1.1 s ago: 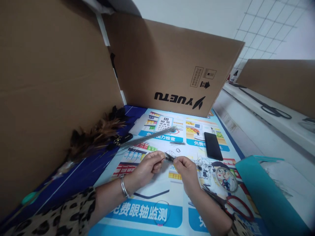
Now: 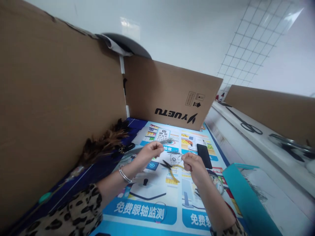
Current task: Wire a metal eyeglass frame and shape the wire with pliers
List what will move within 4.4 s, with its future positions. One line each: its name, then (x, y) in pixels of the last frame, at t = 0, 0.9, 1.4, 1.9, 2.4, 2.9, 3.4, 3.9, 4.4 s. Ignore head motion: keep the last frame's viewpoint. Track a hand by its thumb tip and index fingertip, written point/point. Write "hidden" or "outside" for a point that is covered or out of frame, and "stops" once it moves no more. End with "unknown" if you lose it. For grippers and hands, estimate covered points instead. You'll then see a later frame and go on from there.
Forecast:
thin wire eyeglass frame: (176, 159) (182, 143) (183, 143) (185, 143) (185, 144) (184, 144) (182, 144) stops
left hand: (164, 148)/(162, 150) (174, 144)/(179, 139) (176, 143)/(181, 140) (176, 142)/(180, 138) (179, 147)/(181, 140) (178, 147)/(180, 139) (180, 149)/(187, 137) (180, 150)/(185, 142) (180, 150)/(183, 140)
right hand: (184, 157)/(184, 160) (190, 144)/(191, 147) (190, 144)/(191, 146) (192, 144)/(193, 147) (191, 144)/(192, 147) (191, 144)/(192, 147) (188, 143)/(190, 147) (186, 143)/(187, 148) (186, 145)/(188, 144)

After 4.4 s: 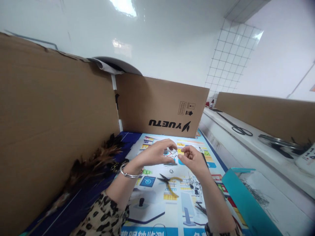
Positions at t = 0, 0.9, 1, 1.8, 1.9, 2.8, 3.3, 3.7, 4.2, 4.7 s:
thin wire eyeglass frame: (174, 155) (173, 159) (173, 159) (178, 154) (173, 157) (168, 159) (175, 161) (176, 168) (177, 174) (180, 172)
left hand: (174, 161)/(177, 151) (173, 169)/(176, 156) (173, 168)/(176, 156) (164, 141)/(170, 143) (165, 148)/(171, 151) (163, 152)/(167, 153) (167, 153)/(171, 156) (172, 157)/(177, 162) (174, 160)/(179, 165) (174, 160)/(180, 166)
right hand: (180, 155)/(183, 154) (180, 160)/(175, 160) (180, 160)/(174, 161) (185, 154)/(182, 156) (182, 156)/(177, 156) (174, 162)/(170, 161) (183, 160)/(181, 161) (180, 174)/(174, 164) (178, 182)/(173, 170) (181, 180)/(180, 167)

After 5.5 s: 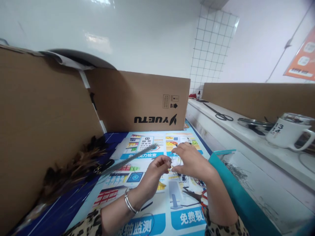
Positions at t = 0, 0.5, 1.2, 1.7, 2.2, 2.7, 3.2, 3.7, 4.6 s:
thin wire eyeglass frame: (173, 161) (174, 161) (173, 162) (170, 162) (167, 159) (165, 163) (166, 160) (166, 161) (163, 162)
left hand: (170, 163)/(171, 162) (171, 164)/(170, 166) (169, 165)/(168, 164) (165, 159)/(164, 163) (160, 158)/(159, 162) (159, 158)/(158, 161) (157, 152)/(157, 154) (159, 163)/(163, 160) (160, 168)/(161, 164)
right hand: (174, 169)/(172, 153) (175, 166)/(174, 151) (173, 167)/(173, 150) (169, 170)/(168, 153) (177, 157)/(175, 155) (170, 158)/(173, 161) (173, 154)/(172, 156) (172, 152)/(171, 156) (167, 155)/(167, 158)

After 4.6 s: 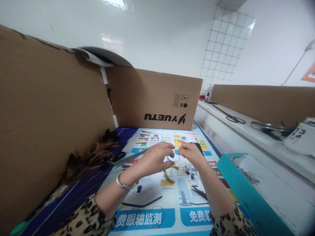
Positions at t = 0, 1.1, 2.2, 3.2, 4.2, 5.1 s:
thin wire eyeglass frame: (176, 157) (171, 154) (173, 158) (160, 150) (161, 153) (166, 154)
bunch of black elastic bands: hidden hidden hidden (138, 225) (151, 234) (184, 203)
left hand: (174, 163)/(174, 159) (171, 159)/(168, 158) (169, 165)/(167, 164) (160, 154)/(158, 154) (159, 155)/(158, 156) (162, 156)/(161, 157)
right hand: (180, 151)/(180, 155) (176, 161)/(173, 148) (181, 156)/(180, 156) (160, 177)/(158, 180) (166, 216)/(168, 221) (168, 233)/(169, 232)

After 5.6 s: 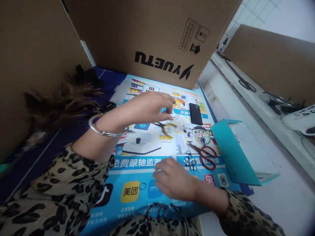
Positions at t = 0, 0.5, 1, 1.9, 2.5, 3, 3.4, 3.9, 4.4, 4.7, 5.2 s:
thin wire eyeglass frame: (176, 114) (176, 115) (180, 121) (178, 120) (178, 118) (180, 117) (182, 117) (185, 122) (186, 123) (184, 126) (184, 124)
left hand: (173, 116)/(169, 116) (173, 118)/(170, 118) (177, 124)/(174, 124) (175, 124)/(171, 124) (176, 123)/(171, 122) unknown
right hand: (158, 182)/(156, 178) (162, 180)/(161, 179) (189, 158)/(187, 160) (200, 174)/(202, 178) (182, 156)/(183, 159) (166, 140)/(166, 142) (191, 120)/(187, 118) (189, 124)/(188, 117) (193, 120)/(192, 124) (188, 123)/(188, 127) (190, 121)/(190, 125)

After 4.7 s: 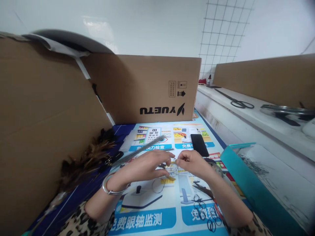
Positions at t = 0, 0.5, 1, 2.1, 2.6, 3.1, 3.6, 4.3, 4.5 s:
thin wire eyeglass frame: (173, 167) (173, 163) (174, 159) (162, 168) stops
left hand: (170, 175)/(170, 168) (168, 170)/(170, 162) (167, 154)/(165, 158) (155, 159)/(155, 164) (155, 161)/(156, 165) (155, 163)/(156, 164) (154, 162)/(154, 163) (155, 165)/(155, 165) (154, 163)/(154, 165)
right hand: (177, 161)/(180, 165) (179, 159)/(181, 163) (180, 155)/(183, 160) (167, 163)/(169, 168) (168, 160)/(169, 166) (165, 163)/(168, 170) (158, 176)/(165, 161) (165, 166)/(167, 172) (167, 165)/(168, 170)

